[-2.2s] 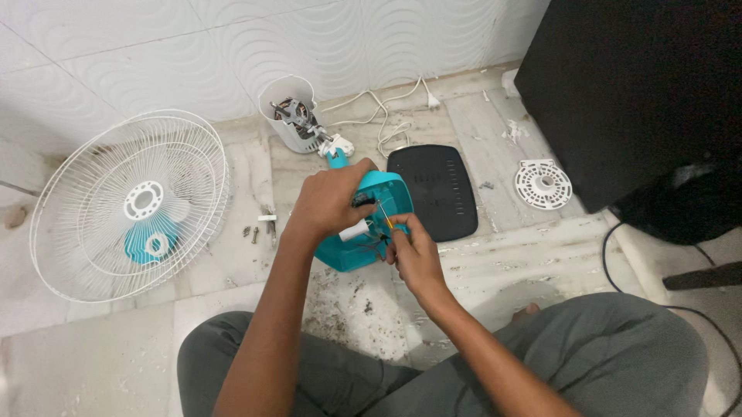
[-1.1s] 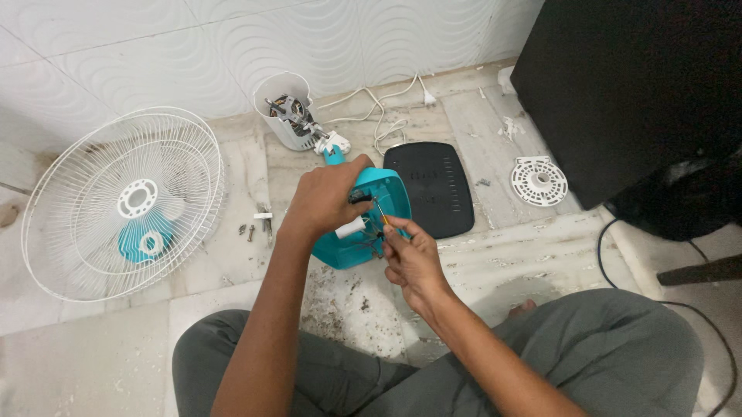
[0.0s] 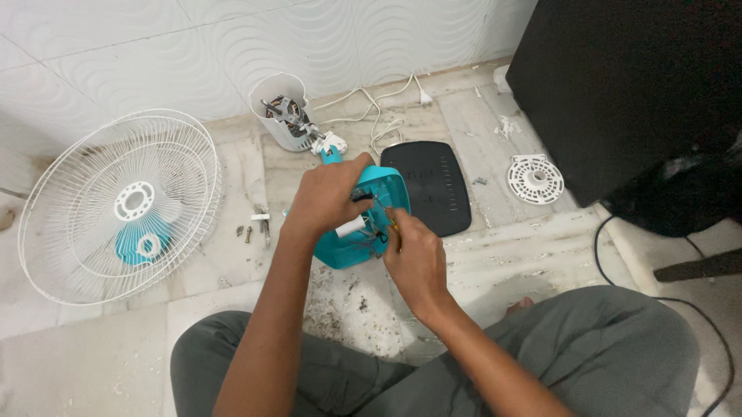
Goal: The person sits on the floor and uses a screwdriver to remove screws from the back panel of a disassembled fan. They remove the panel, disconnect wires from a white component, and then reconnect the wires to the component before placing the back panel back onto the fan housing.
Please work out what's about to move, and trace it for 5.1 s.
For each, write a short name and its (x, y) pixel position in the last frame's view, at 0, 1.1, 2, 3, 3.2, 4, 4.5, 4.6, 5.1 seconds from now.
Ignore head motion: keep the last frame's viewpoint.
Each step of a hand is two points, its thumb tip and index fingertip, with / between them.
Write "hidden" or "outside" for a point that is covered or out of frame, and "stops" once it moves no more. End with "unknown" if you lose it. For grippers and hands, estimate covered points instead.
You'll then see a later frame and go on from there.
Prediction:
right hand: (390, 227)/(388, 210) (388, 227)/(396, 227) (388, 225)/(385, 224) (407, 218)/(390, 227) (396, 222)/(392, 223) (403, 219)/(390, 223) (397, 234)/(386, 214) (398, 238)/(386, 214) (397, 225)/(394, 223)

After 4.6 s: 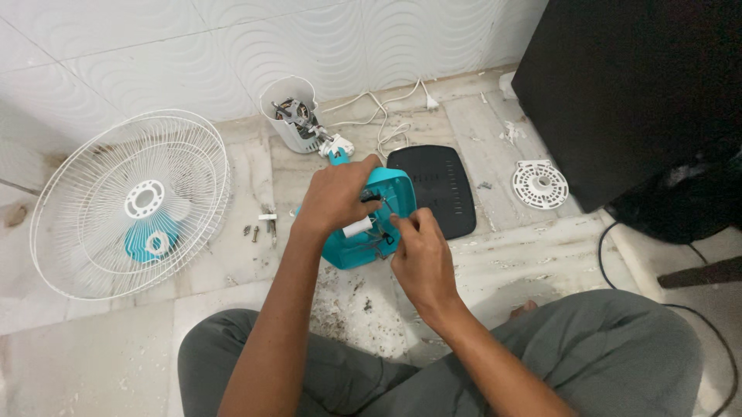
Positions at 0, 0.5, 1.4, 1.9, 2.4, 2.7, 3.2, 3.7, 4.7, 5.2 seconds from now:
yellow-handled screwdriver: (394, 217) (399, 221) (399, 220) (403, 222) (406, 222) (407, 223) (415, 208) (411, 210) (408, 218) (475, 214)
right hand: (404, 238)/(392, 214) (402, 225)/(399, 223) (407, 213)/(393, 217) (400, 225)/(398, 213) (409, 230)/(402, 213) (398, 227)/(401, 221) (385, 200)/(389, 206) (387, 203)/(394, 198) (397, 213)/(403, 211) (449, 204)/(461, 214)

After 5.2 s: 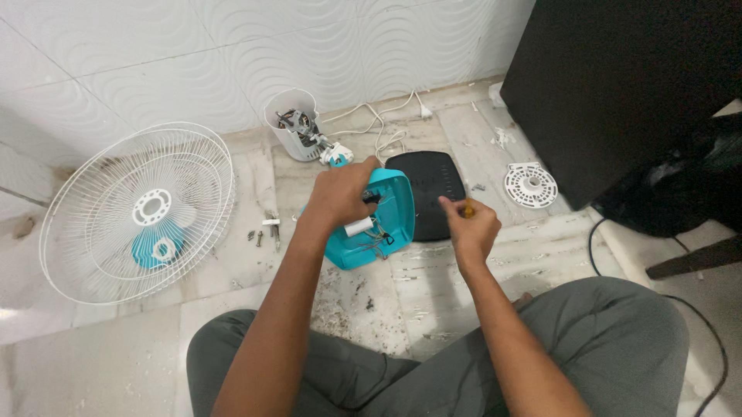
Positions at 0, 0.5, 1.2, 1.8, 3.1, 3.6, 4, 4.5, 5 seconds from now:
yellow-handled screwdriver: (466, 210) (427, 209) (505, 207) (506, 231) (349, 238) (350, 250) (349, 247) (350, 246) (350, 240)
left hand: (372, 208)/(375, 170) (371, 206)/(370, 172) (373, 207)/(373, 172) (373, 205)/(372, 173) (329, 218)/(320, 197) stops
right hand: (442, 201)/(454, 211) (421, 219)/(427, 210) (496, 214)/(497, 208) (490, 220)/(497, 221) (356, 249)/(346, 241) (351, 245)/(339, 238) (353, 244)/(339, 238) (355, 245)/(340, 238) (347, 246)/(346, 235)

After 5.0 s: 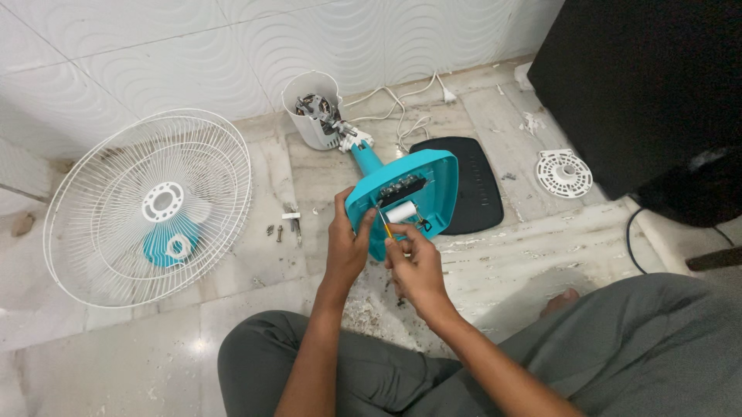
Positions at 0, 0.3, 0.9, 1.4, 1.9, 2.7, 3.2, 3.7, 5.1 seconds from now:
right hand: (388, 241)/(384, 229) (389, 241)/(390, 224) (390, 241)/(391, 223) (407, 228)/(388, 238) (396, 240)/(399, 229) (412, 229)/(394, 236) (396, 242)/(396, 222) (398, 243)/(392, 222) (402, 226)/(401, 220)

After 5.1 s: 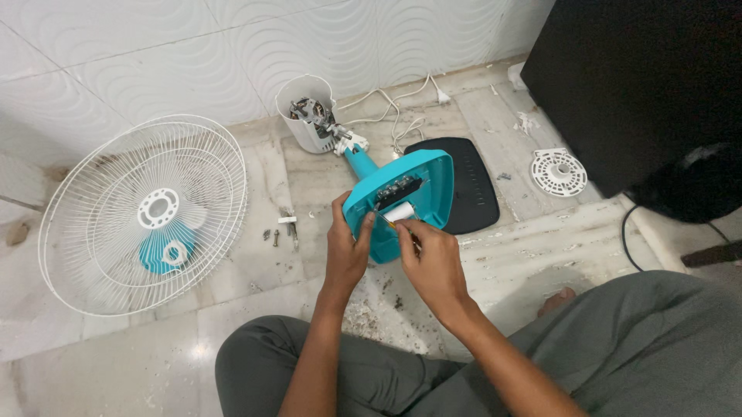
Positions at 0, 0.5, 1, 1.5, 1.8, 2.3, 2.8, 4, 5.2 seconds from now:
right hand: (398, 227)/(397, 221) (399, 242)/(388, 225) (399, 230)/(397, 223) (398, 242)/(388, 226) (399, 232)/(400, 227) (395, 242)/(392, 227) (392, 234)/(398, 222) (391, 241)/(398, 230) (384, 227)/(389, 215)

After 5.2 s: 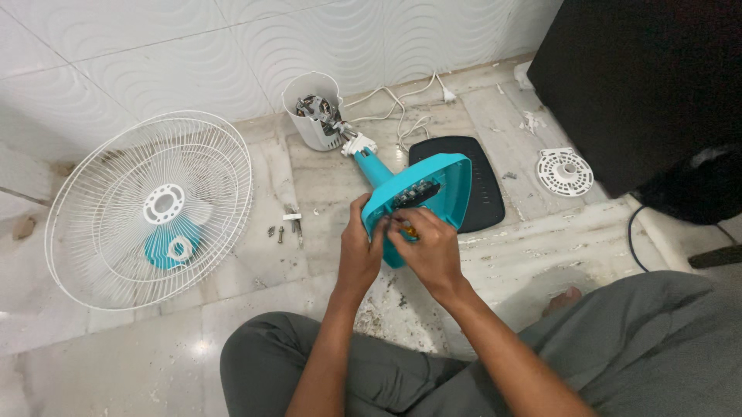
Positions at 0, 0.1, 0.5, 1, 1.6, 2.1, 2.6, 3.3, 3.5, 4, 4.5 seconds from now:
yellow-handled screwdriver: (408, 229) (408, 231) (416, 224) (423, 222) (572, 167) (559, 193) (571, 182) (464, 197) (459, 202) (466, 202) (466, 218)
teal fan base housing with neck and motor: (416, 203) (416, 204) (418, 204) (416, 203) (408, 211) (408, 210) stops
black switch block with white push buttons: (416, 193) (416, 193) (416, 193) (416, 193) (416, 193) (416, 193) (416, 193) (416, 193) (414, 205) (417, 206) (431, 218)
left hand: (385, 217)/(373, 196) (384, 217)/(373, 196) (382, 218)/(375, 195) (386, 215)/(376, 193) (375, 218)/(363, 198) (375, 220)/(362, 201) (376, 218)/(363, 199) (384, 232)/(373, 222) (382, 228)/(373, 215) (380, 226)/(377, 218) (392, 229)/(391, 222)
right hand: (392, 227)/(397, 215) (391, 227)/(397, 215) (388, 221)/(400, 209) (397, 221)/(400, 210) (539, 177)/(546, 175) (535, 199)/(549, 205) (547, 177)/(552, 177) (438, 194)/(438, 183) (433, 196)/(433, 188) (435, 199)/(435, 192) (451, 225)/(453, 216)

